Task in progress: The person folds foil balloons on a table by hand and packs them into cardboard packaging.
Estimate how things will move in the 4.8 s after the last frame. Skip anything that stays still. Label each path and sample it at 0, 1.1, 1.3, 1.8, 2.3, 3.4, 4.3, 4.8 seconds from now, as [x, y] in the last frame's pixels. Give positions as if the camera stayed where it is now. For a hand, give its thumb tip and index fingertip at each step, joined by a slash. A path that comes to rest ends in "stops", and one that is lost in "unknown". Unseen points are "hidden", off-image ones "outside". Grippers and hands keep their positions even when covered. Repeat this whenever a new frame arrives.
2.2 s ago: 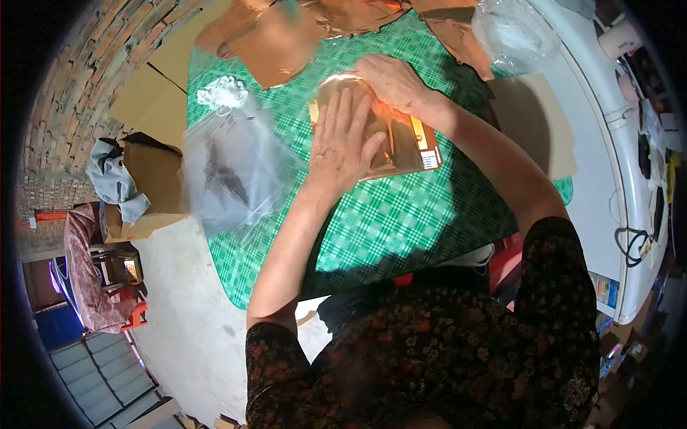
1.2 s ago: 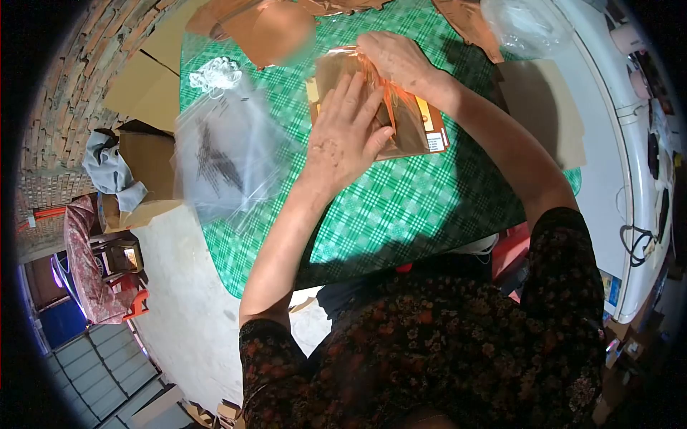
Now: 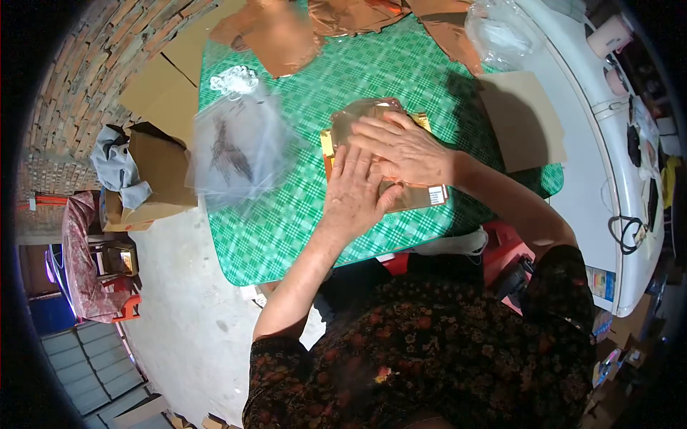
copper foil balloon: [379, 154] [380, 155] [381, 156] [380, 154] [380, 154] [380, 184] [386, 192] [385, 192]
printed FALL packaging card: [386, 163] [386, 163] [386, 163] [386, 163] [386, 163] [380, 180] stops
right hand: [375, 166]/[353, 139] [395, 121]/[398, 102] [419, 123]/[419, 106] [400, 121]/[403, 102] [392, 110]/[397, 103] [422, 227]/[414, 216] [439, 230]/[418, 214] [402, 187]/[401, 141]

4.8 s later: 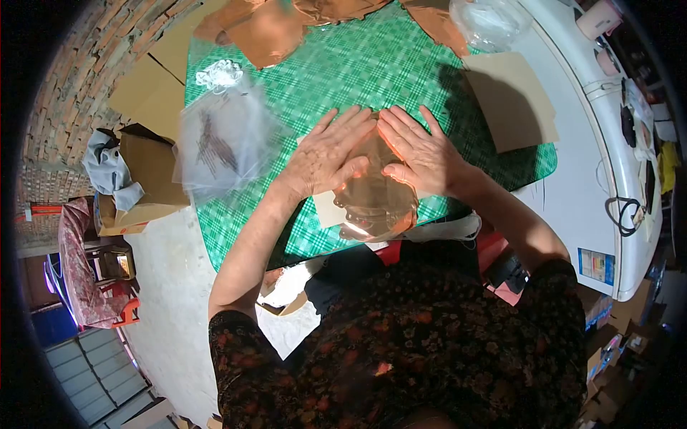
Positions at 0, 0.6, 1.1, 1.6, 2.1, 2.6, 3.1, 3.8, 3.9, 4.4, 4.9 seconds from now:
copper foil balloon: [371, 176] [372, 180] [374, 179] [374, 180] [374, 180] [371, 182] [375, 207] [375, 207] [375, 207] [373, 210] [372, 212]
printed FALL packaging card: [363, 166] [363, 166] [363, 166] [407, 225] [478, 114] [406, 71] [377, 93] [361, 134] [361, 135] [359, 138] [361, 141]
right hand: [388, 170]/[386, 123] [394, 170]/[389, 123] [427, 225]/[423, 181] [457, 246]/[458, 248] [560, 163]/[562, 139] [469, 68]/[463, 64] [432, 71]/[422, 74] [396, 95]/[402, 83] [401, 99]/[407, 76] [407, 227]/[396, 208] [405, 225]/[393, 212]

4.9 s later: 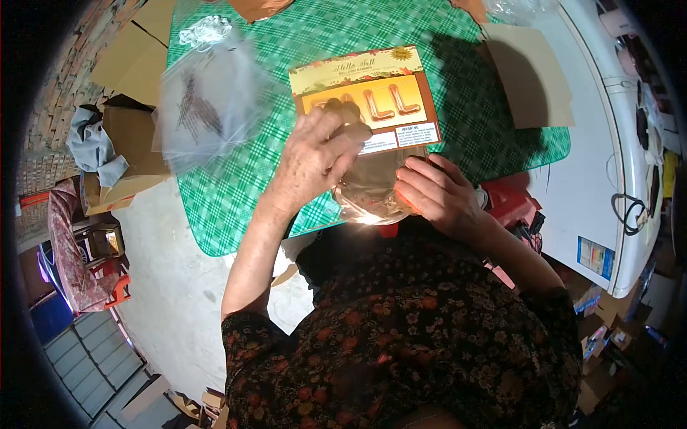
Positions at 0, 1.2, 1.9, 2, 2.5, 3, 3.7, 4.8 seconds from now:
copper foil balloon: [377, 182] [377, 190] [380, 183] [381, 178] [391, 167] [376, 131] [369, 125] [374, 121]
left hand: [352, 151]/[363, 134] [355, 218]/[360, 172] [365, 222]/[362, 169] [366, 213]/[364, 164] [352, 183]/[356, 165] [346, 147]/[337, 145] [340, 129]/[319, 107] [392, 159]/[392, 113]
right hand: [413, 198]/[400, 183] [414, 201]/[403, 176] [415, 189]/[411, 177] [414, 186]/[412, 173] [441, 171]/[425, 153] [419, 140]/[427, 138] [414, 128]/[421, 129] [394, 156]/[396, 99]

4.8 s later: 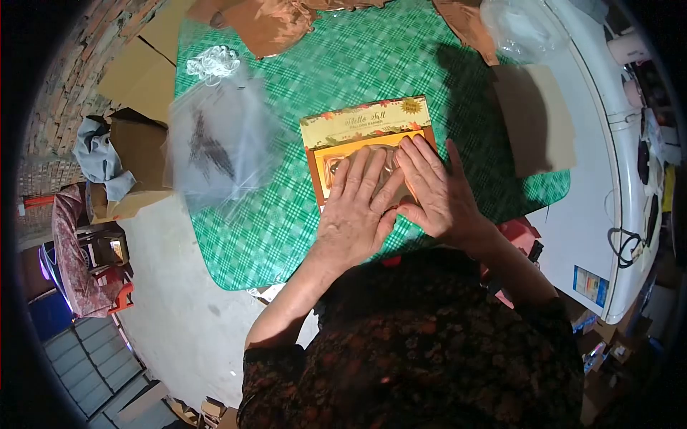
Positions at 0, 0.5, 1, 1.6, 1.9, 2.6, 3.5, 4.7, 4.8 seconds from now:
copper foil balloon: [383, 178] [385, 178] [384, 183] [388, 181] [379, 172] [374, 174] [369, 179] [333, 191] [316, 200]
printed FALL packaging card: [370, 148] [374, 154] [375, 155] [379, 125] [390, 61] [389, 71] [389, 71] [389, 85] [385, 114]
left hand: [398, 213]/[400, 168] [398, 214]/[403, 170] [402, 219]/[404, 174] [403, 219]/[403, 172] [403, 219]/[402, 171] [378, 201]/[371, 156] [374, 165]/[351, 147] [304, 194]/[301, 189] [282, 205]/[278, 201]
right hand: [401, 209]/[405, 154] [396, 128]/[402, 110] [387, 112]/[402, 97] [395, 74]/[401, 72] [408, 4]/[408, 8] [401, 233]/[388, 177] [398, 231]/[381, 185] [393, 135]/[388, 105] [392, 184]/[390, 143]

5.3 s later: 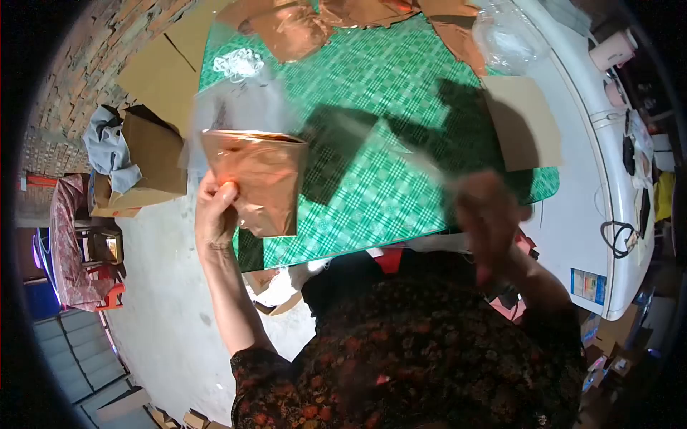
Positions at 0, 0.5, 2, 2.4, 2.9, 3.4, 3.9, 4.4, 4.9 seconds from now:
copper foil balloon: [258, 180] [237, 203] [411, 231] [409, 229] [401, 212] [337, 196] [287, 212] [273, 207] [316, 124]
printed FALL packaging card: [397, 148] [398, 141] [390, 163] [388, 158] stops
small white ribbon coil: hidden hidden hidden hidden hidden hidden [223, 63] [271, 63] [380, 129]
left hand: [231, 185]/[235, 154] [217, 210]/[222, 181] [393, 232]/[383, 232] [394, 235]/[382, 233] [393, 219]/[387, 219] [311, 209]/[315, 203] [259, 231]/[267, 218] [250, 218]/[256, 205] [290, 134]/[285, 139]
right hand: [453, 215]/[453, 186] [437, 169]/[417, 168] [391, 125]/[391, 114] [385, 123]/[387, 120] [378, 109]/[381, 104] [240, 55]/[250, 51] [220, 60]/[224, 58] [268, 50]/[276, 58] [388, 128]/[392, 122]

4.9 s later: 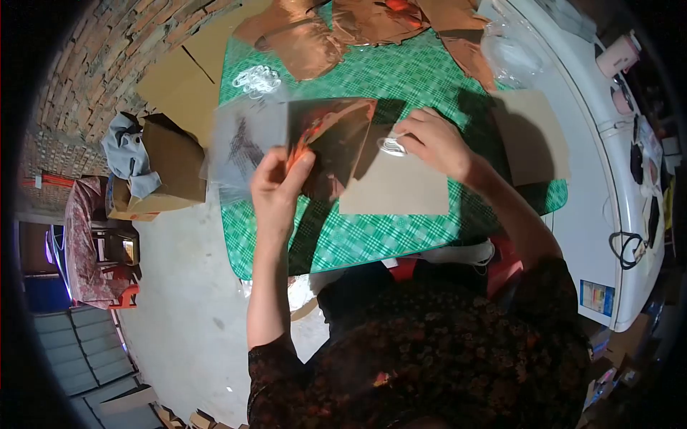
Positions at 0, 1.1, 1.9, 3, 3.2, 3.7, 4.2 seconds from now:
copper foil balloon: [331, 145] [407, 163] [404, 164] [402, 166] [398, 169] [402, 168] [409, 168]
left hand: [306, 154]/[302, 158] [399, 196]/[401, 189] [399, 185]/[398, 163] [401, 182]/[398, 146] [354, 148]/[340, 112] [406, 169]/[410, 138] [410, 176]/[411, 143]
right hand: [399, 146]/[403, 140] [443, 215]/[440, 202] [424, 204]/[416, 181] [418, 210]/[418, 167] [418, 208]/[418, 167] [419, 206]/[419, 165] [437, 181]/[445, 145]

